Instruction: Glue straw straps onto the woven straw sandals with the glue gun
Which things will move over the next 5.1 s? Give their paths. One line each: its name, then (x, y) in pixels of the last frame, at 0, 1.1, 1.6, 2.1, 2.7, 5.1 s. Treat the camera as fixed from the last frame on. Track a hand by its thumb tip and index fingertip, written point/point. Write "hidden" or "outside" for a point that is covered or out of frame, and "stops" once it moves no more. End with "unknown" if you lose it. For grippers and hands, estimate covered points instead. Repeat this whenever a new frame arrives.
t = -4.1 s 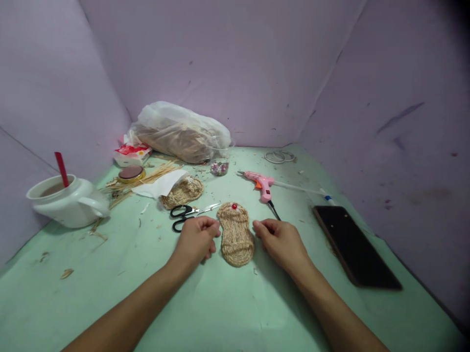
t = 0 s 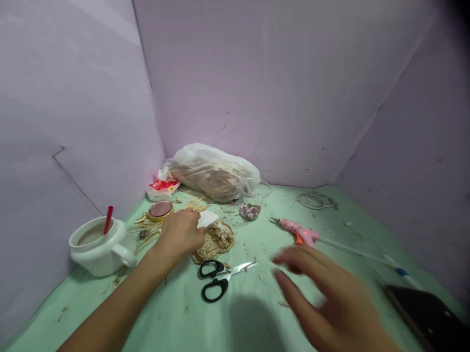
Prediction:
woven straw sandal with white beads: (214, 241) (284, 233) (274, 196) stops
black-handled scissors: (224, 276) (224, 276) (224, 276) (224, 276) (224, 276) (216, 266)
pink hot glue gun: (301, 234) (301, 234) (301, 234) (301, 234) (301, 234) (307, 212)
white tissue sheet: (205, 219) (209, 233) stops
left hand: (203, 226)/(198, 223) (188, 206)/(189, 210) (213, 222)/(208, 225) (291, 296)/(287, 339) (304, 344)/outside (210, 266)/(205, 266)
right hand: (275, 271)/(270, 258) (304, 224)/(296, 212) (296, 171)/(297, 168) (321, 290)/(301, 284) outside (318, 226)/(318, 214)

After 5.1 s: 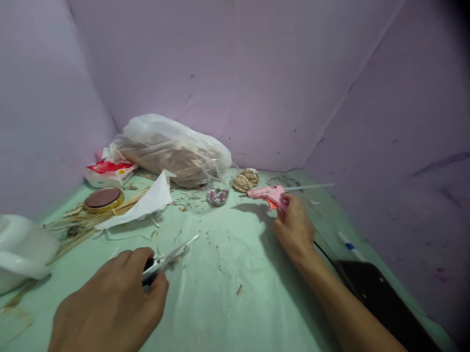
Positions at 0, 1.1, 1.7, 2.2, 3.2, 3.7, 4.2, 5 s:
woven straw sandal with red bead: hidden hidden hidden hidden hidden outside outside (221, 303)
black-handled scissors: (160, 266) (137, 298) (157, 280) (197, 267) (129, 262) stops
pink hot glue gun: (273, 197) (265, 210) stops
white tissue sheet: (147, 203) (79, 158) (114, 171) (122, 185) (123, 199) (124, 206) stops
left hand: (154, 267)/(150, 266) (52, 171)/(69, 180) (91, 179)/(98, 189) (111, 200)/(116, 192) unknown
right hand: (281, 210)/(283, 198) (273, 343)/(261, 345) (174, 291)/(174, 283) (204, 277)/(229, 277) unknown

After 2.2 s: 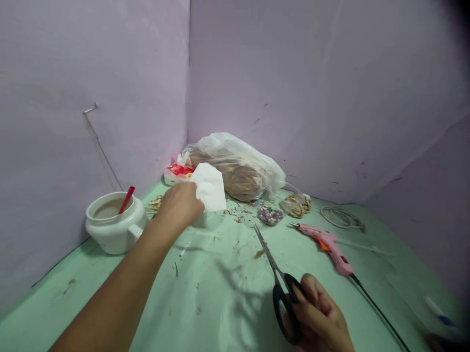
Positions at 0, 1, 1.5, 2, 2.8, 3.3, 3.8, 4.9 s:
woven straw sandal with red bead: hidden hidden outside hidden (300, 327) (290, 318) (293, 318) (305, 337)
black-handled scissors: (281, 282) (203, 250) stops
white tissue sheet: (208, 188) (201, 197) (199, 200) stops

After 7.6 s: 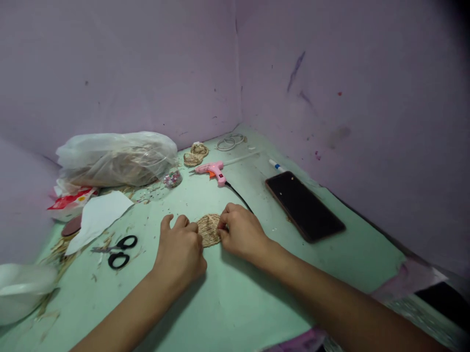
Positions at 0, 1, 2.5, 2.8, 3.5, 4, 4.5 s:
woven straw sandal with red bead: (209, 231) (196, 246) (183, 250) (181, 247) (180, 249) (178, 262) (176, 262)
left hand: (197, 247)/(199, 255) (137, 243)/(142, 229) (164, 261)/(178, 246) (174, 259)/(179, 253) (164, 251)/(167, 255) (174, 249)/(179, 245) (178, 242)/(179, 242)
right hand: (221, 229)/(220, 232) (230, 221)/(229, 226) (192, 248)/(191, 253) (191, 245)/(189, 255) (196, 244)/(194, 255) (189, 251)/(185, 257) (188, 248)/(192, 258)

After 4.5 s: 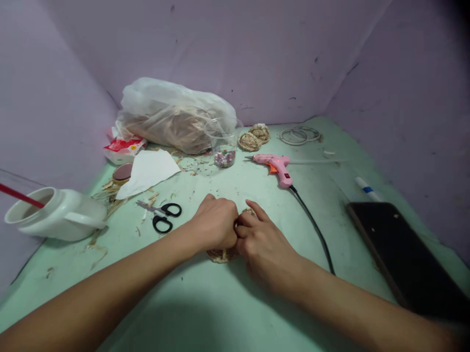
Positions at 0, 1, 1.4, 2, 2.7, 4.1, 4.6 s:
woven straw sandal with red bead: (225, 253) (241, 238) (240, 238) (246, 241) (257, 237) (261, 220) (264, 222)
left hand: (230, 232)/(230, 232) (228, 234)/(225, 243) (225, 235)/(226, 243) (216, 248)/(217, 260) (253, 254)/(257, 242) (257, 243)/(255, 244) (260, 246)/(256, 238)
right hand: (239, 243)/(243, 256) (258, 234)/(254, 241) (259, 236)/(253, 243) (264, 221)/(265, 225) (269, 257)/(256, 244) (266, 252)/(259, 248) (264, 252)/(256, 247)

